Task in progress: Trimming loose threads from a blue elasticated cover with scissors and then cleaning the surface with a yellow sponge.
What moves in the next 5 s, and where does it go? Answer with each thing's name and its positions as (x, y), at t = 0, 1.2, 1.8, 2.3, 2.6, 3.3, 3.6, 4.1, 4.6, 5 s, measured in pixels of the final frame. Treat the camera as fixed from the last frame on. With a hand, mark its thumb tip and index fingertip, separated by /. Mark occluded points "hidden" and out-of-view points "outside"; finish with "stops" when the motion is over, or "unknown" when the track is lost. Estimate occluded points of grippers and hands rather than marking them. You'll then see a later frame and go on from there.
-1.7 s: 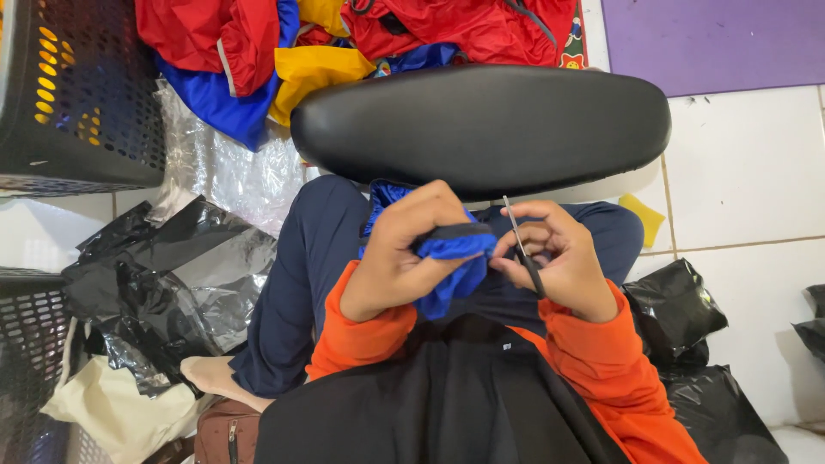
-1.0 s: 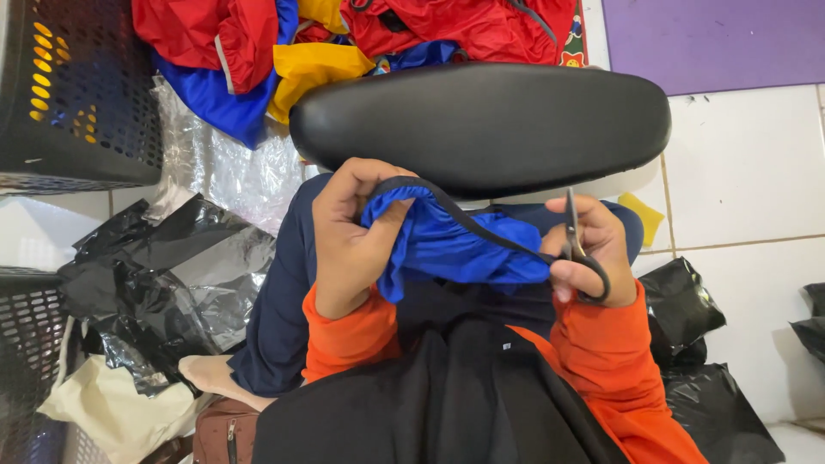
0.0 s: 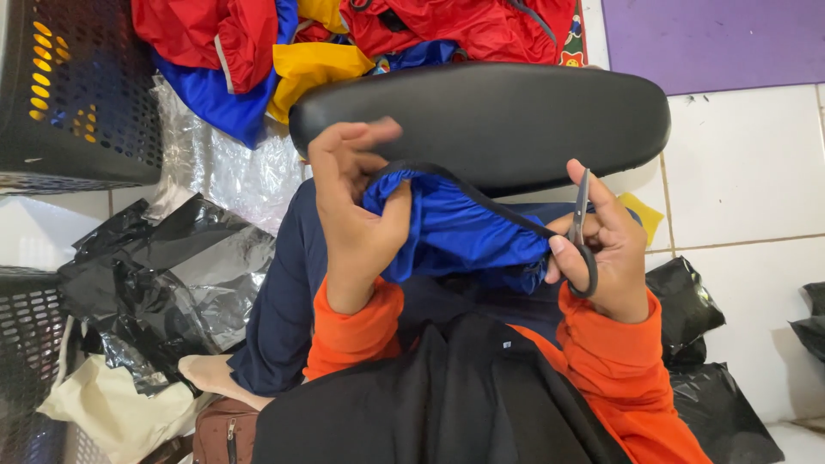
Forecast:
blue elasticated cover: (454, 232) (459, 258) (470, 239) (475, 249) (468, 255) (511, 270) (511, 271) (505, 256) (513, 273) (510, 266)
black-handled scissors: (580, 240) (542, 230) (621, 241) (633, 246) (625, 248) (641, 234) (596, 230) (634, 291) (674, 244) (593, 280)
left hand: (402, 179)/(364, 128) (434, 192)/(436, 218) (407, 197)/(425, 186) (405, 198)/(423, 192) (401, 187)/(420, 185) (536, 264)/(493, 188) (535, 274)/(512, 199) (532, 254)/(487, 192) (536, 266)/(506, 203) (532, 263)/(505, 202)
right hand: (557, 241)/(578, 165) (515, 237)/(546, 170) (588, 252)/(639, 174) (604, 250)/(655, 179) (598, 255)/(650, 184) (618, 233)/(670, 164) (574, 231)/(603, 162) (594, 268)/(656, 254) (643, 235)/(697, 203) (556, 263)/(601, 228)

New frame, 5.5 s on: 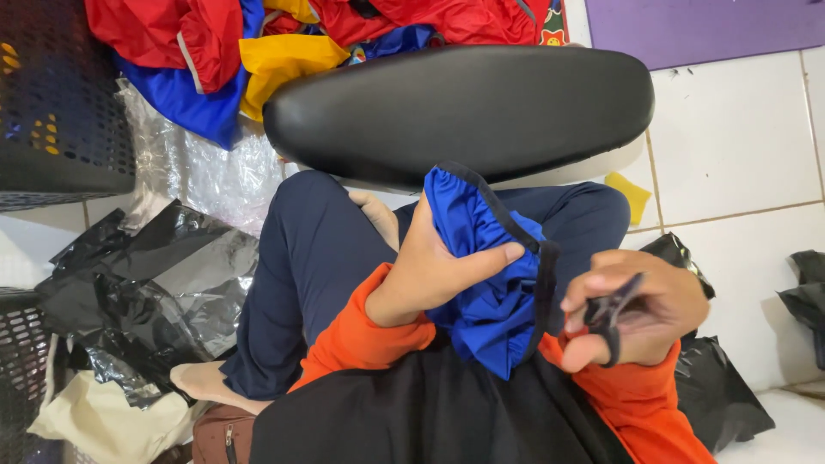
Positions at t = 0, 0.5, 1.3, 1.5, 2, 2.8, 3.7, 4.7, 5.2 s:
blue elasticated cover: (492, 268) (485, 252) (463, 245) (461, 244) (468, 247) (469, 248) (470, 249) (482, 261) (454, 243)
black-handled scissors: (611, 313) (619, 276) (533, 289) (534, 291) (531, 296) (531, 295) (530, 304) (581, 289) (591, 253)
left hand: (511, 256)/(488, 194) (502, 260)/(478, 202) (486, 268)/(424, 232) (486, 275)/(426, 236) (496, 278)/(433, 237) (499, 270)/(434, 231) (489, 275)/(430, 236) (481, 272)/(424, 234) (436, 200)/(421, 167)
right hand: (561, 368)/(597, 275) (567, 271)/(601, 239) (511, 295)/(528, 267) (501, 295)/(531, 266) (522, 291)/(528, 271) (512, 300)/(526, 276) (494, 328)/(526, 286) (529, 305)/(571, 269) (567, 282)/(605, 239)

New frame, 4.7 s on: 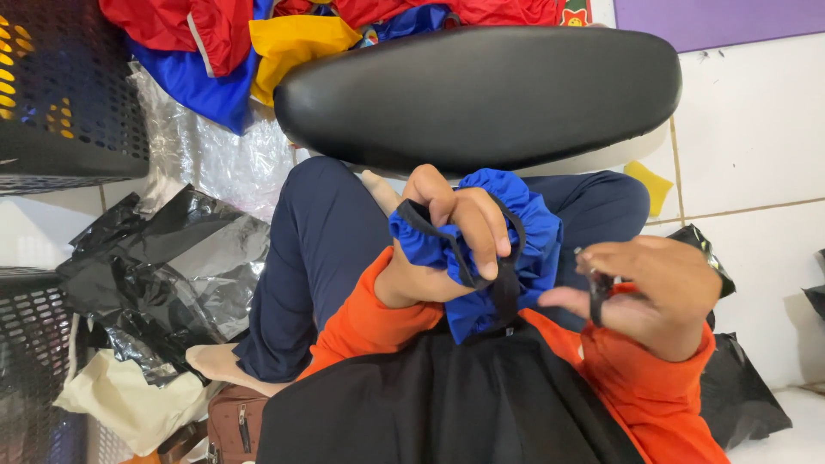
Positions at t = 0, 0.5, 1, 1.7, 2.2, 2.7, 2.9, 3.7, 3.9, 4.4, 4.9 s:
blue elasticated cover: (496, 251) (465, 231) (475, 246) (473, 243) (491, 259) (496, 265) (497, 267) (497, 202) (502, 206) (474, 194) (470, 186)
black-handled scissors: (596, 281) (605, 244) (563, 227) (578, 239) (582, 225) (593, 232) (590, 232) (639, 230) (647, 234) (685, 250) (579, 295)
left hand: (495, 263)/(437, 222) (449, 186)/(434, 151) (500, 217)/(496, 183) (506, 237)/(515, 218) (518, 235)/(533, 216) (535, 250)/(538, 225) (525, 235)/(528, 220) (492, 254)/(493, 261) (493, 254)/(494, 264) (494, 239)/(491, 258) (494, 236)/(494, 255)
right hand: (540, 296)/(586, 260) (578, 272)/(619, 229) (528, 251)/(575, 147) (541, 266)/(594, 170) (583, 243)/(579, 169) (584, 235)/(588, 171) (583, 234)/(584, 176) (589, 255)/(676, 206) (586, 260)/(689, 211) (615, 282)/(667, 218) (650, 349)/(547, 320)

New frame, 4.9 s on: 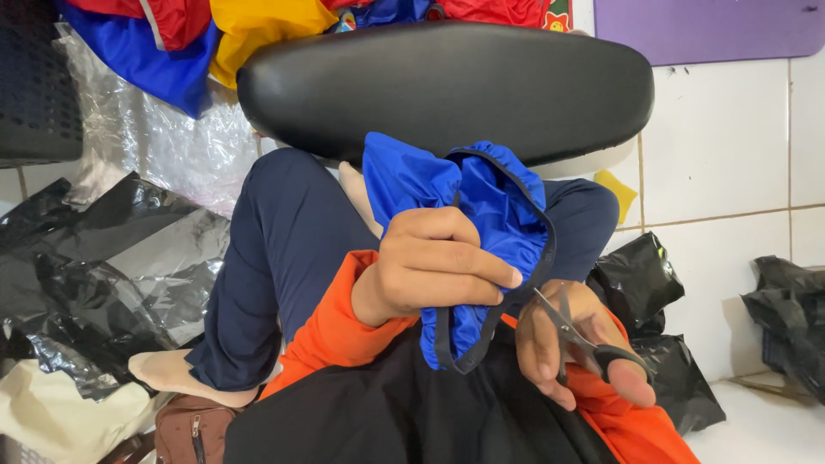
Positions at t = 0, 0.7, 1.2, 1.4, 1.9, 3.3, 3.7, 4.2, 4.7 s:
blue elasticated cover: (474, 219) (477, 219) (478, 219) (478, 219) (479, 221) (468, 219) (471, 223) (508, 219) (535, 217)
black-handled scissors: (577, 338) (577, 329) (572, 328) (573, 327) (567, 328) (589, 308) (594, 283) (643, 276) (629, 273)
left hand: (502, 281)/(496, 297) (507, 274)/(532, 279) (511, 274)/(518, 296) (511, 272)/(518, 294) (515, 280)/(518, 298) (507, 276)/(501, 291) (502, 272)/(492, 290) (499, 275)/(486, 268) (544, 280)/(544, 244)
right hand: (646, 397)/(547, 365) (664, 352)/(576, 365) (654, 349)/(575, 366) (651, 348)/(572, 365) (640, 360)/(570, 364) (527, 313)/(553, 300) (538, 293)/(574, 275) (581, 272)/(638, 261) (575, 242)/(626, 255)

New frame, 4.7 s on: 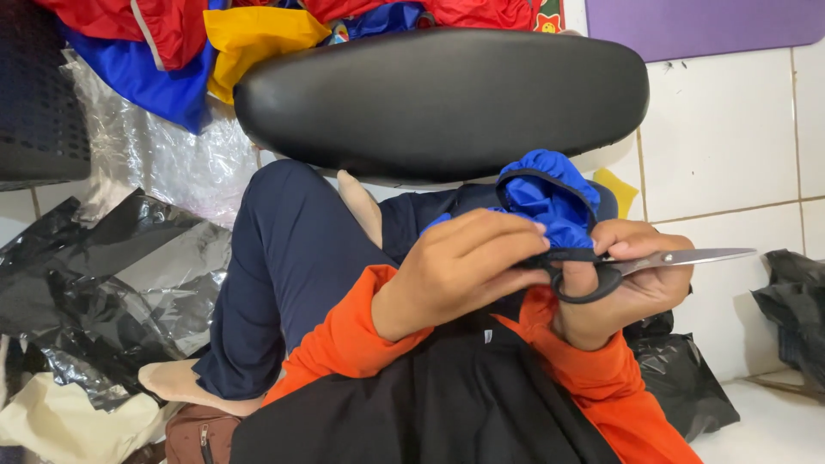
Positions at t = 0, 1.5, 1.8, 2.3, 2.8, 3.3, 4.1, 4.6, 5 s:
blue elasticated cover: (531, 213) (488, 272) (488, 266) (481, 260) (475, 256) (502, 249) (486, 236) (467, 241) (463, 231)
black-handled scissors: (632, 267) (544, 295) (546, 290) (548, 285) (540, 253) (640, 212) (594, 215) (567, 228) (592, 249)
left hand: (543, 277)/(539, 241) (504, 282)/(506, 270) (505, 276)/(504, 264) (498, 269)/(497, 256) (464, 209)/(458, 204) (396, 196)/(385, 174) (459, 235)/(466, 176) (433, 217)/(431, 234) (392, 244)/(375, 240)
right hand: (575, 237)/(628, 249) (514, 302)/(560, 288) (519, 287)/(558, 278) (513, 288)/(556, 277) (508, 286)/(522, 241) (628, 225)/(617, 209) (569, 230)/(567, 214) (546, 255)/(537, 219) (546, 273)/(565, 229)

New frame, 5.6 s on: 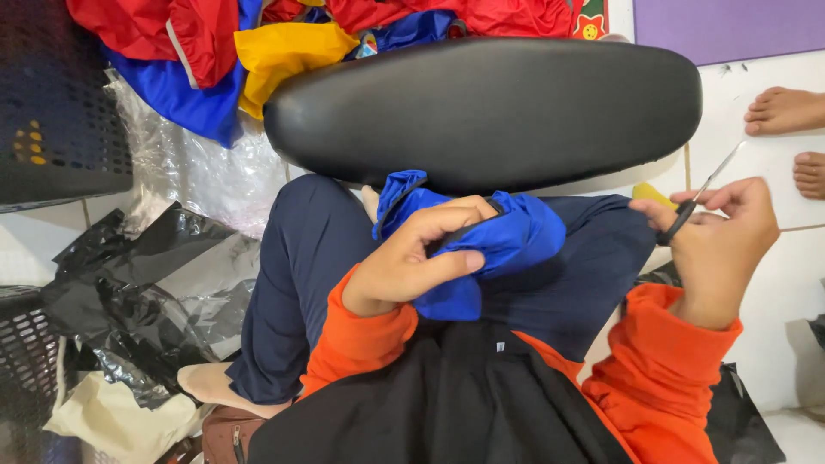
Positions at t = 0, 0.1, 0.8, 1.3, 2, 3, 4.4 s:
blue elasticated cover: (483, 241) (476, 250) (476, 262) (465, 256) (485, 177) (450, 132) (404, 97)
black-handled scissors: (691, 202) (688, 231) hidden hidden hidden hidden hidden
left hand: (476, 263)/(483, 259) (437, 284)/(474, 268) (446, 244)/(441, 224) (444, 219)/(431, 214) (384, 179)/(378, 161) (357, 149)/(349, 122) (241, 99)/(246, 98)
right hand: (641, 202)/(716, 204) (659, 215)/(704, 240) (660, 233)/(661, 233) (521, 237)/(510, 256) (612, 130)/(607, 118) (527, 73)/(517, 70) (534, 95)/(535, 81)

